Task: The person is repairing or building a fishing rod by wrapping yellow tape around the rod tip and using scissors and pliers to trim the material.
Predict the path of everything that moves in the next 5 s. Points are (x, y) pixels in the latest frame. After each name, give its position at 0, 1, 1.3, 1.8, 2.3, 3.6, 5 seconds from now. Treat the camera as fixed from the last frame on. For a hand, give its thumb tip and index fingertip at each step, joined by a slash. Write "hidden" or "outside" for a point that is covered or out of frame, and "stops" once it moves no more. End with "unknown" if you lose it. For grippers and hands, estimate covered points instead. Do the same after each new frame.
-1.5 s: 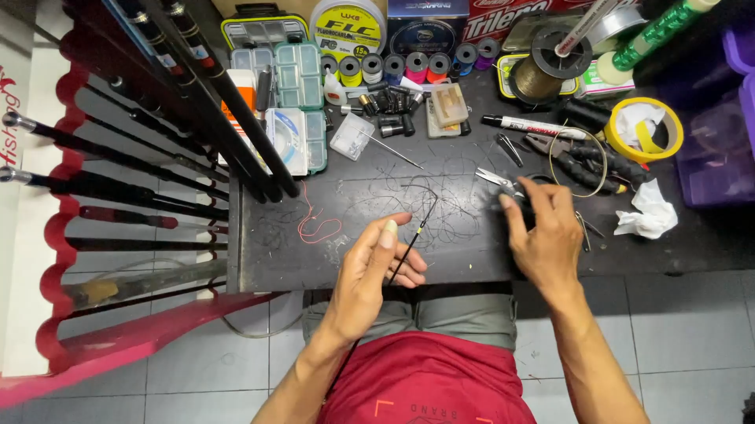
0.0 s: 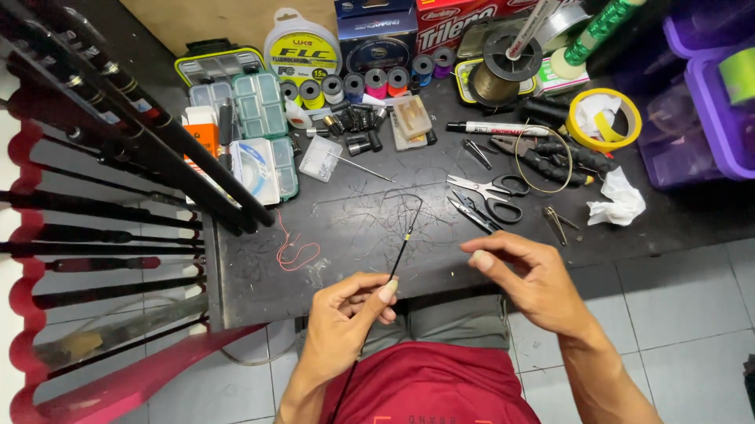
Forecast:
thin black telescopic fishing rod: (395, 264) (386, 273) (388, 272) (391, 264) (394, 255) (384, 284) (381, 280)
large yellow tape roll: (604, 120) (606, 119) (608, 116) (627, 119) (462, 236) (418, 291) (404, 276)
left hand: (391, 291)/(397, 284) (384, 294)/(390, 291) (384, 295)/(390, 291) (391, 288)/(394, 284) (392, 279)/(394, 281) (409, 293)/(402, 290) (402, 287)/(394, 288)
right hand: (476, 258)/(463, 252) (621, 157)/(622, 134) (626, 150)/(626, 132) (659, 140)/(675, 120) (489, 236)/(478, 211) (443, 276)/(438, 257) (446, 262)/(433, 254)

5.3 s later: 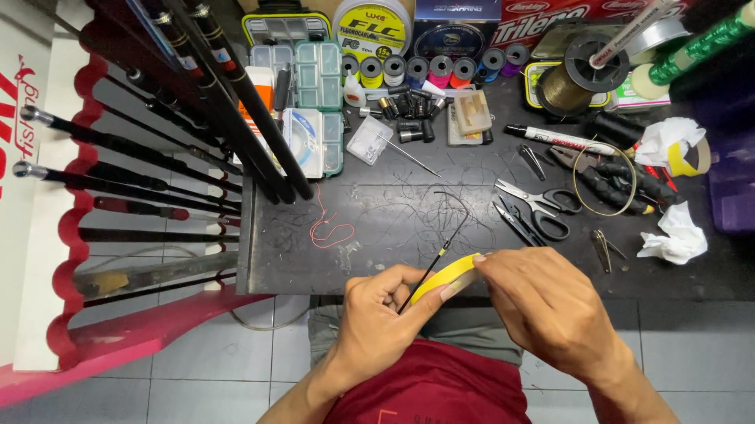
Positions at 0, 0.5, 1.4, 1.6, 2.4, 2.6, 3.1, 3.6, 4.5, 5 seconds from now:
thin black telescopic fishing rod: (423, 278) (423, 279) (419, 276) (422, 278) (430, 268) (437, 276) (443, 283) (443, 283) (443, 282) (450, 283)
large yellow tape roll: (449, 279) (450, 279) (462, 290) (466, 289) (481, 283) (495, 284) (481, 282) (482, 282) (487, 282) (486, 266)
left hand: (445, 289)/(434, 290) (443, 290)/(434, 290) (438, 286)/(431, 278) (443, 287)/(436, 279) (427, 278)/(432, 263) (436, 281)/(440, 268) (442, 286)/(446, 269) (441, 283)/(445, 265) (438, 284)/(449, 261) (451, 299)/(456, 284)
right hand: (493, 278)/(480, 264) (493, 274)/(482, 262) (506, 288)/(476, 260) (494, 289)/(479, 261) (513, 288)/(514, 286) (497, 284)/(498, 288) (469, 280)/(473, 287) (470, 281)/(475, 289) (476, 276)/(466, 268) (475, 280)/(516, 315)

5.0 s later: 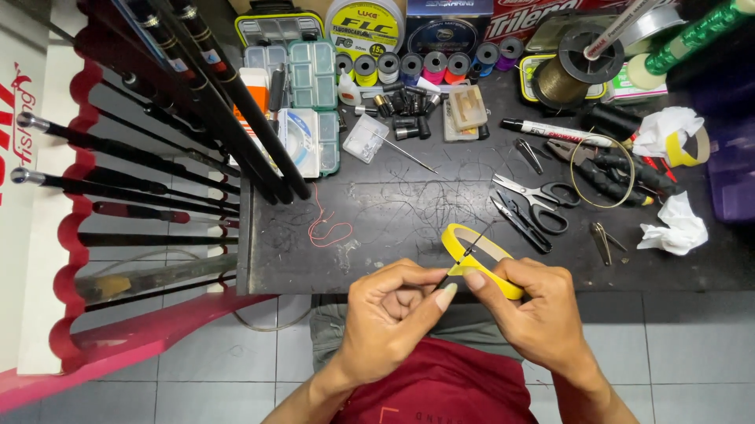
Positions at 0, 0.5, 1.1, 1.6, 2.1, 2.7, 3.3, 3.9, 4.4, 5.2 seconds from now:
thin black telescopic fishing rod: (446, 278) (448, 280) (448, 280) (455, 285) (459, 284) (458, 268) (441, 262) (420, 332) stops
large yellow tape roll: (483, 260) (480, 262) (474, 259) (469, 262) (469, 257) (458, 240) (514, 150) (430, 288) stops
left hand: (447, 293)/(451, 279) (443, 292)/(444, 295) (446, 295)/(434, 301) (444, 291)/(461, 312) (449, 297)/(458, 302) (454, 291)/(458, 263) outside/(359, 409) (406, 371)/(406, 364) (421, 359)/(414, 348) (422, 356)/(417, 345)
right hand: (472, 275)/(513, 309) (473, 279)/(511, 313) (485, 282)/(497, 308) (475, 282)/(485, 307) (472, 278)/(476, 301) (480, 244)/(478, 240) (544, 112)/(546, 116) (465, 279)/(460, 278) (452, 306)/(448, 306) (453, 304)/(445, 303)

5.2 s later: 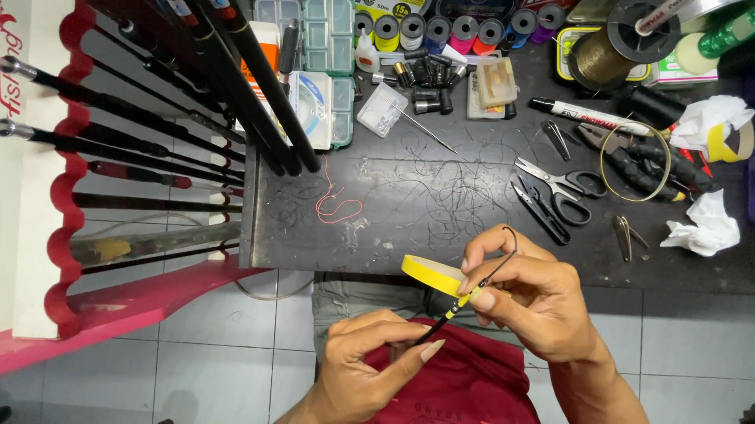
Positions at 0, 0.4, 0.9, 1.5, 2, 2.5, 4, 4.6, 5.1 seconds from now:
thin black telescopic fishing rod: (440, 325) (439, 323) (427, 325) (438, 280) (434, 281) (416, 279) (428, 293) (429, 295) (438, 301)
large yellow tape roll: (445, 279) (447, 276) (465, 275) (476, 271) (481, 273) (447, 273) (445, 294) (443, 289) (440, 285)
black thread snips: (541, 212) (541, 212) (541, 212) (541, 212) (541, 212) (539, 210) (477, 280) (477, 288) (488, 293)
left hand: (435, 347)/(430, 335) (436, 344)/(431, 333) (424, 377)/(398, 344) (444, 281)/(426, 308) (454, 285)/(441, 267) (435, 281)/(429, 285) (454, 293)/(451, 289) (452, 297)/(448, 296) (457, 301)/(451, 301)
right hand: (473, 296)/(464, 294) (472, 293)/(460, 294) (469, 288)/(464, 288) (470, 289)/(459, 264) (466, 285)/(457, 264) (530, 222)/(549, 195) (476, 294)/(523, 282) (471, 301)/(520, 294) (485, 307)/(524, 290)

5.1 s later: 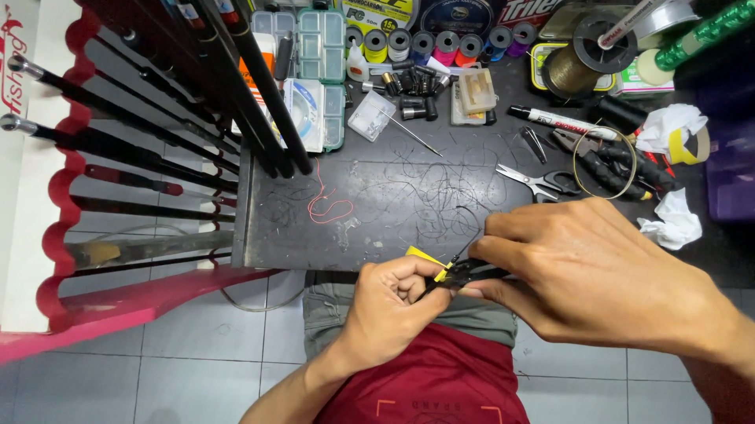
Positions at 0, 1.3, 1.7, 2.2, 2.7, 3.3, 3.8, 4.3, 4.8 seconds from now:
thin black telescopic fishing rod: (428, 290) (420, 281) (418, 278) (424, 261) (438, 259) (457, 261) (443, 283) (429, 297) (440, 303)
large yellow tape roll: (429, 261) (460, 287) (479, 247) (647, 164) (636, 165) stops
black thread snips: (474, 272) (514, 286) (531, 290) (621, 182) (530, 208) stops
left hand: (446, 288)/(440, 289) (450, 277)/(444, 283) (446, 276)/(429, 219) (431, 272)/(411, 208) (441, 266)/(420, 207) (452, 268)/(437, 211) (409, 312)/(419, 288) (419, 325)/(420, 324) (434, 332)/(430, 324)
right hand: (471, 287)/(507, 271) (475, 310)/(462, 289) (480, 296)/(485, 289) (602, 182)/(625, 167) (519, 208)/(543, 189) (476, 251)/(453, 243) (483, 240)/(481, 244) (470, 257)/(456, 252) (478, 268)/(467, 270)

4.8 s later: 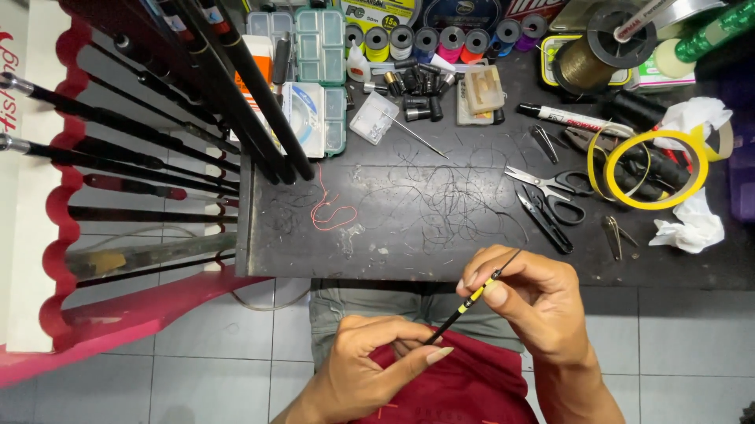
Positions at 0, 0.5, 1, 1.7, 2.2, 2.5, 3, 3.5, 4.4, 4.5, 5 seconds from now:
thin black telescopic fishing rod: (447, 324) (447, 315) (449, 315) (456, 312) (464, 323) (465, 320) (463, 317) (460, 314) (461, 255) (452, 259) (437, 217)
left hand: (441, 354)/(437, 345) (443, 344)/(436, 334) (446, 332)/(434, 332) (451, 329)/(451, 313) (455, 341)/(462, 340) (459, 337)/(462, 325) (455, 334)/(455, 321) (451, 328)/(449, 320) (431, 289)/(420, 259) (422, 280)/(411, 248) (309, 345)/(339, 326)
right hand: (487, 289)/(475, 289) (480, 279)/(476, 286) (479, 281)/(496, 294) (494, 279)/(499, 286) (505, 292)/(494, 289) (500, 289)/(493, 291) (500, 285)/(488, 280) (493, 279)/(506, 289) (451, 273)/(450, 270) (458, 251)/(458, 251) (566, 12)/(556, 19)

